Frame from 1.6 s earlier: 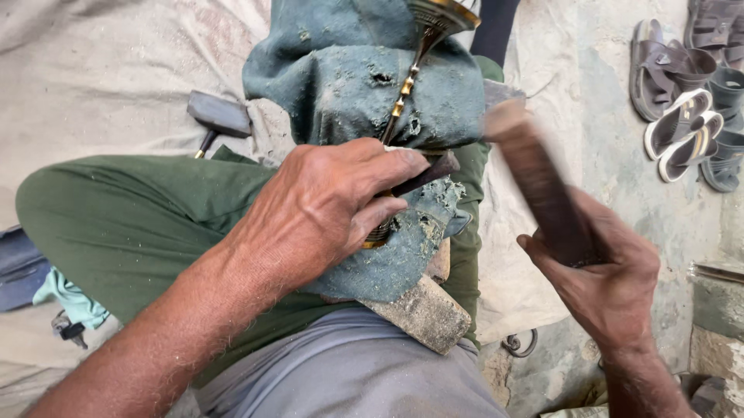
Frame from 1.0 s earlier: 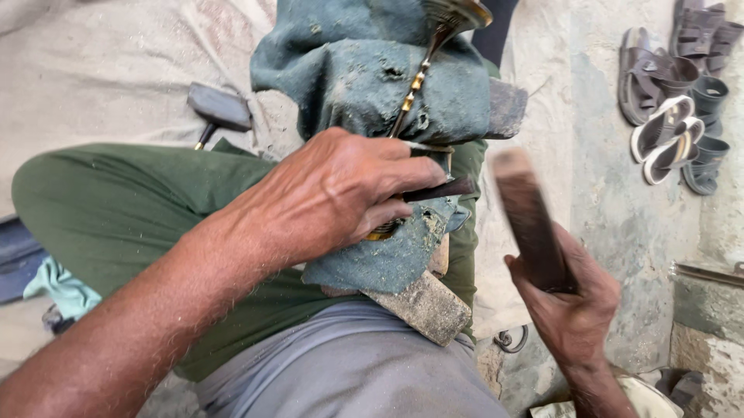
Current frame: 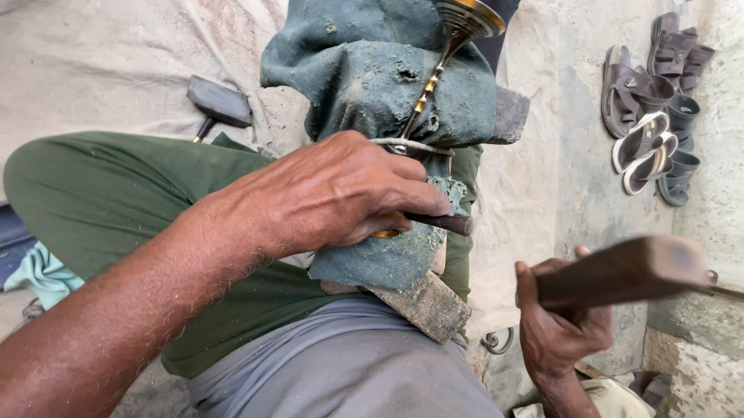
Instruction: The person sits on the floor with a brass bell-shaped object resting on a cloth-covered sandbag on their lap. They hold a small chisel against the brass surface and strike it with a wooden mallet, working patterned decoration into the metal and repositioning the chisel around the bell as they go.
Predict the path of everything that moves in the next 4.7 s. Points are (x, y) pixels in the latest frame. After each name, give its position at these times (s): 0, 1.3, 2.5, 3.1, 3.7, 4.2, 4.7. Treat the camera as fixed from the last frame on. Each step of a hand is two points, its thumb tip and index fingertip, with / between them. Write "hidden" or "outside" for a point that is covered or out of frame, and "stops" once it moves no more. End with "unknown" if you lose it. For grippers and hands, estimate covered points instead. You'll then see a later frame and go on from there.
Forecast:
small dark metal chisel: (430, 219) (239, 198) (236, 199) (318, 197) (313, 192) (342, 195) (373, 192)
brown wooden mallet stick: (604, 276) hidden hidden (468, 259) (462, 244) (464, 241) (578, 206)
left hand: (399, 230)/(449, 210) (254, 210)/(237, 187) (263, 206)/(239, 182) (342, 216)/(327, 185) (341, 211)/(326, 183) (367, 217)/(349, 183) (387, 213)/(373, 171)
right hand: (521, 266)/(564, 248) (628, 376)/(659, 379) (655, 333)/(648, 310) (462, 244)/(454, 228) (460, 227)/(452, 222) (461, 226)/(454, 222) (517, 246)/(535, 200)

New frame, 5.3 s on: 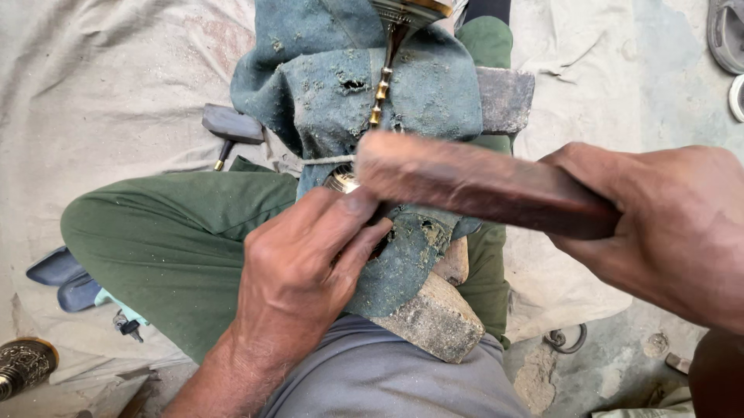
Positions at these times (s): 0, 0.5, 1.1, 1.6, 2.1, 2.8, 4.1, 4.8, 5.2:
small dark metal chisel: (370, 214) (424, 220) (437, 249) (440, 205) (431, 208) (423, 212) (351, 211) (328, 196) (421, 227)
brown wooden mallet stick: (494, 186) (539, 229) (512, 277) (555, 233) (569, 226) (581, 223) (491, 166) (516, 217) (536, 225)
left hand: (384, 228)/(375, 188) (398, 242)/(423, 208) (406, 245)/(446, 240) (397, 224)/(439, 189) (404, 235)/(443, 194) (398, 236)/(437, 198) (364, 220)/(335, 197) (354, 223)/(335, 181) (393, 248)/(421, 214)
right hand: (534, 221)/(544, 185) (517, 270)/(536, 262) (485, 293)/(503, 286) (490, 277)/(504, 261) (504, 260)/(525, 238) (513, 254)/(526, 229) (579, 172)/(568, 137) (479, 265)/(489, 230) (481, 264)/(495, 244)

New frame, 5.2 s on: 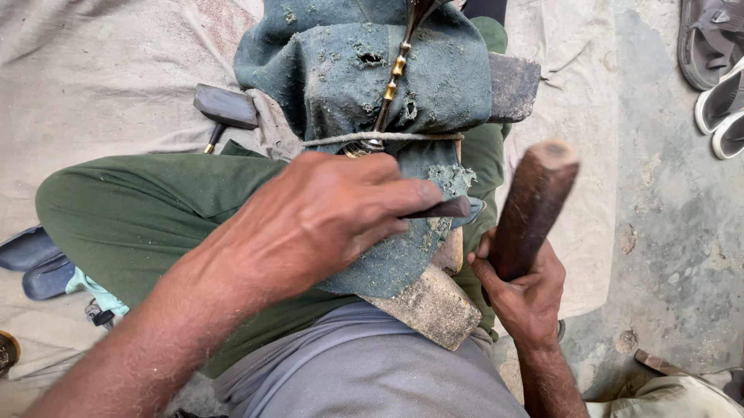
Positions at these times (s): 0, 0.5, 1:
small dark metal chisel: (425, 210) (444, 223) (443, 253)
brown wooden mallet stick: (527, 218) (553, 258) (527, 292)
left hand: (397, 231)/(427, 197) (397, 212)/(450, 208) (421, 235)/(454, 248)
right hand: (473, 257)/(487, 237) (478, 272)/(495, 266) (486, 271)/(508, 269)

